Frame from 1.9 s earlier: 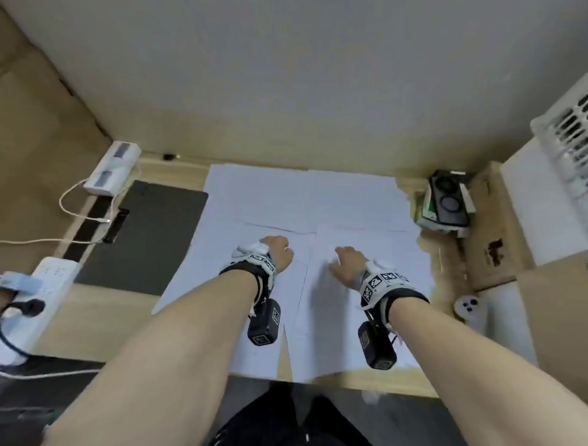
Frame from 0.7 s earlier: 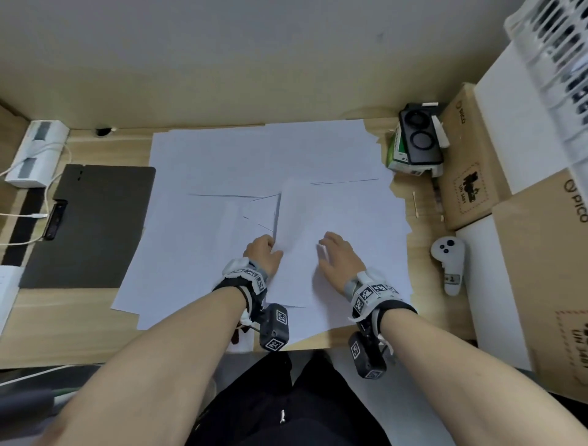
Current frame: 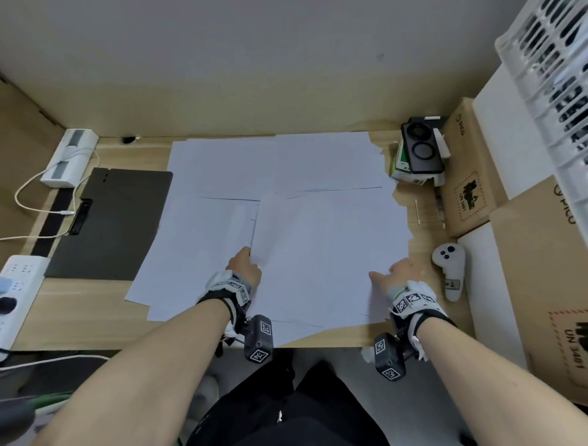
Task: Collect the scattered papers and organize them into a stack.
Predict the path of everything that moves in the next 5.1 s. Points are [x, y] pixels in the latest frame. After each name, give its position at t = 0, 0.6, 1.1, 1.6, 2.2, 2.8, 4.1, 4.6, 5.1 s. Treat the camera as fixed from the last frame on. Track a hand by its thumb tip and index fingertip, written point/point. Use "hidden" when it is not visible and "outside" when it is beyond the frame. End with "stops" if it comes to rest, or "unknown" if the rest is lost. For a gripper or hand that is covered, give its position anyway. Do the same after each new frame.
stack of white papers: [299, 257] [283, 262] [277, 254] [258, 258] [261, 255] [283, 243] [292, 237] [290, 214] [289, 201]
white paper sheet: [179, 256] [179, 256] [179, 256] [197, 255] [210, 248] [202, 203] hidden hidden hidden
left hand: [247, 267]/[249, 264] [240, 270]/[242, 269] [214, 263]/[220, 256] [192, 266]/[176, 252] [196, 259]/[174, 251] [166, 213]/[168, 210] [230, 209]/[233, 206] [225, 189]/[233, 172] [216, 178]/[230, 178]
right hand: [374, 275]/[402, 271] [350, 262]/[365, 263] [302, 252]/[310, 255] [280, 254]/[290, 257] [284, 252]/[293, 254] [318, 249]/[313, 249] [329, 231]/[329, 232] [328, 209]/[330, 210] [328, 197]/[327, 203]

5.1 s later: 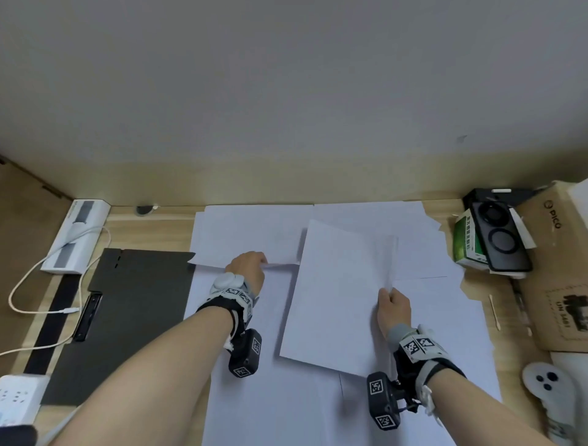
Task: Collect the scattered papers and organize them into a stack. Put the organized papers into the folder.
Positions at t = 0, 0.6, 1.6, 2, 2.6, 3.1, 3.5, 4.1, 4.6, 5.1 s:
stack of white papers: [340, 299] [368, 332] [362, 335] [369, 313] [374, 320] [364, 343] [354, 341] [342, 238] [331, 248] [335, 253]
white paper sheet: [250, 239] [286, 266] hidden hidden hidden hidden hidden hidden hidden hidden
white paper sheet: hidden hidden [286, 251] [286, 251] [290, 231] hidden hidden hidden hidden hidden
left hand: [251, 269]/[265, 265] [266, 276]/[278, 276] [288, 300]/[301, 271] [291, 282]/[299, 262] [285, 255]/[284, 269] [360, 350]/[352, 358] [302, 318]/[296, 290] [308, 243]/[299, 228] [302, 249]/[295, 239] [296, 270]/[296, 257]
right hand: [385, 292]/[387, 305] [420, 327]/[417, 340] [405, 349]/[406, 353] [413, 332]/[414, 336] [422, 340]/[414, 337] [396, 329]/[384, 342] [392, 349]/[399, 351] [379, 255]/[379, 243] [354, 264]/[359, 251] [349, 264]/[356, 260]

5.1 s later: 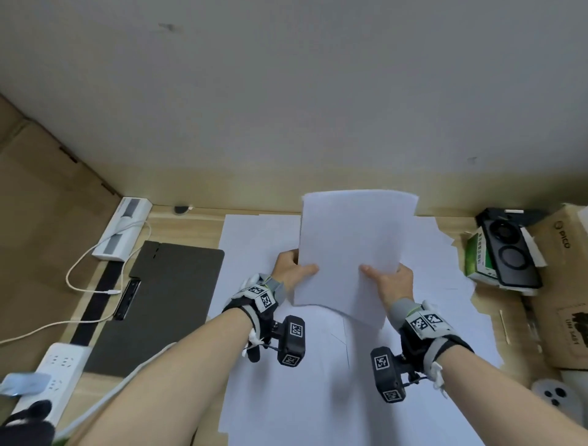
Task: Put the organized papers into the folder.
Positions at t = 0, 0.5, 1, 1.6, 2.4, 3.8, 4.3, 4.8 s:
stack of white papers: [352, 256] [348, 293] [347, 290] [351, 326] [332, 308] [345, 306] [341, 322] [365, 328]
white paper sheet: [257, 262] [257, 262] [268, 261] [307, 259] hidden hidden hidden hidden
white paper sheet: hidden hidden hidden hidden [262, 248] [269, 227] [260, 252] [294, 266]
left hand: [315, 269]/[315, 258] [251, 275]/[240, 250] [253, 263]/[242, 257] [276, 253]/[277, 247] [272, 278]/[266, 267] [229, 228]/[229, 223] [243, 282]/[234, 277] [321, 311]/[322, 312]
right hand: [364, 267]/[370, 264] [363, 296]/[371, 295] [363, 297]/[370, 296] [369, 315]/[374, 312] [374, 315]/[367, 313] [388, 316]/[379, 309] [380, 332]/[374, 327] [389, 339]/[402, 337]

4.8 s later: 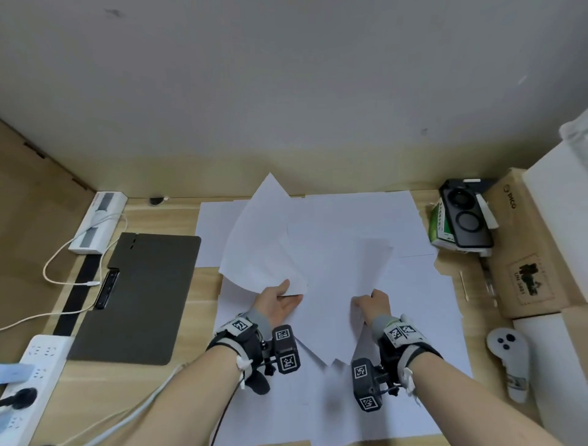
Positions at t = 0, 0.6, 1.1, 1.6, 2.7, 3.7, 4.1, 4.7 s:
dark gray clip folder: [140, 297] [140, 297] [140, 297] [140, 297] [140, 297] [140, 285] [157, 223] [267, 231]
stack of white papers: [335, 296] [347, 279] [322, 272] [313, 259] [278, 201] [290, 258] [286, 252] [349, 255]
white paper sheet: [265, 244] [293, 226] hidden hidden hidden hidden hidden hidden
left hand: [291, 283]/[294, 284] [312, 276]/[315, 281] [328, 295]/[322, 322] [283, 253]/[272, 246] [248, 216]/[250, 211] [188, 284]/[186, 254] [185, 235]/[180, 204] [303, 235]/[300, 216]
right hand: [358, 305]/[368, 301] [363, 282]/[361, 281] [347, 262]/[361, 270] [343, 270]/[339, 270] [293, 217]/[298, 208] [305, 265]/[312, 264] [301, 259]/[309, 257] [360, 262]/[367, 260]

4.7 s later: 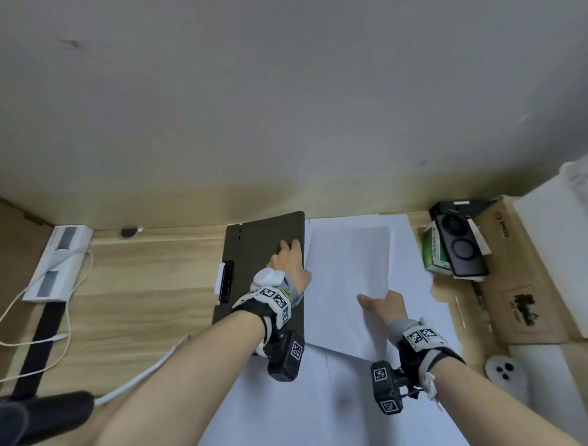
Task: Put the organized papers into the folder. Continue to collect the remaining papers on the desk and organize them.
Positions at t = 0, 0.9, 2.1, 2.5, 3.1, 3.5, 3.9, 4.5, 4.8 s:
dark gray clip folder: [260, 271] [261, 283] hidden hidden [201, 280] [202, 283] [179, 288] [143, 297] [150, 295]
stack of white papers: [347, 290] [359, 288] [295, 278] [286, 284] [281, 289] [275, 287] [245, 290] [214, 298] [213, 289]
left hand: [299, 274]/[294, 251] [307, 292]/[286, 255] unknown
right hand: [360, 298]/[366, 294] [379, 298]/[384, 299] [321, 287]/[321, 289] [310, 288]/[314, 289] [303, 292]/[306, 293] [294, 290]/[299, 291] [266, 290]/[269, 294] [324, 280]/[321, 282] [365, 296]/[362, 297]

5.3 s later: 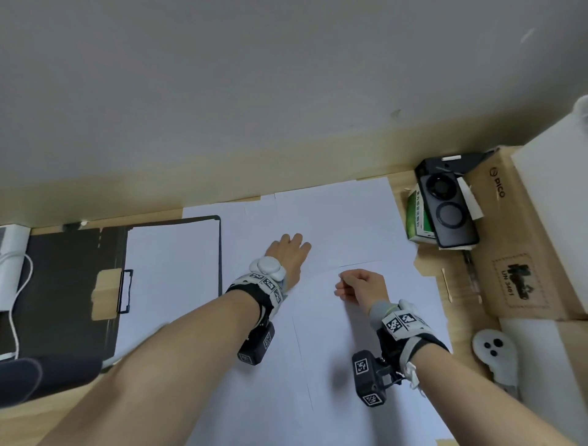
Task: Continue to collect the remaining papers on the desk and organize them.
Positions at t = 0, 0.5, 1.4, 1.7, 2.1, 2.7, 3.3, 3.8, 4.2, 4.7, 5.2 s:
thin bunch of white papers: [335, 228] [330, 230] [327, 232] [329, 231] [331, 230] [328, 239] [317, 280] [300, 291] [302, 303] [311, 327] [313, 324]
white paper sheet: hidden hidden hidden hidden hidden hidden hidden hidden [415, 375] [415, 375] [415, 359]
left hand: [292, 265]/[300, 251] [288, 275]/[295, 261] [278, 293]/[283, 281] [280, 277]/[289, 268] [287, 281]/[298, 264] [280, 281]/[287, 280] [265, 263]/[253, 249] [257, 269]/[249, 285] [277, 301]/[263, 295] [271, 322]/[273, 325] [264, 316]/[271, 322]
right hand: [344, 279]/[340, 280] [349, 283]/[343, 283] [351, 282]/[344, 283] [353, 281]/[344, 283] [353, 280]/[344, 282] [343, 268]/[347, 279] [347, 289]/[357, 291] [337, 304]/[341, 304] [332, 298]/[343, 302] [423, 359]/[469, 354] [442, 345]/[441, 337]

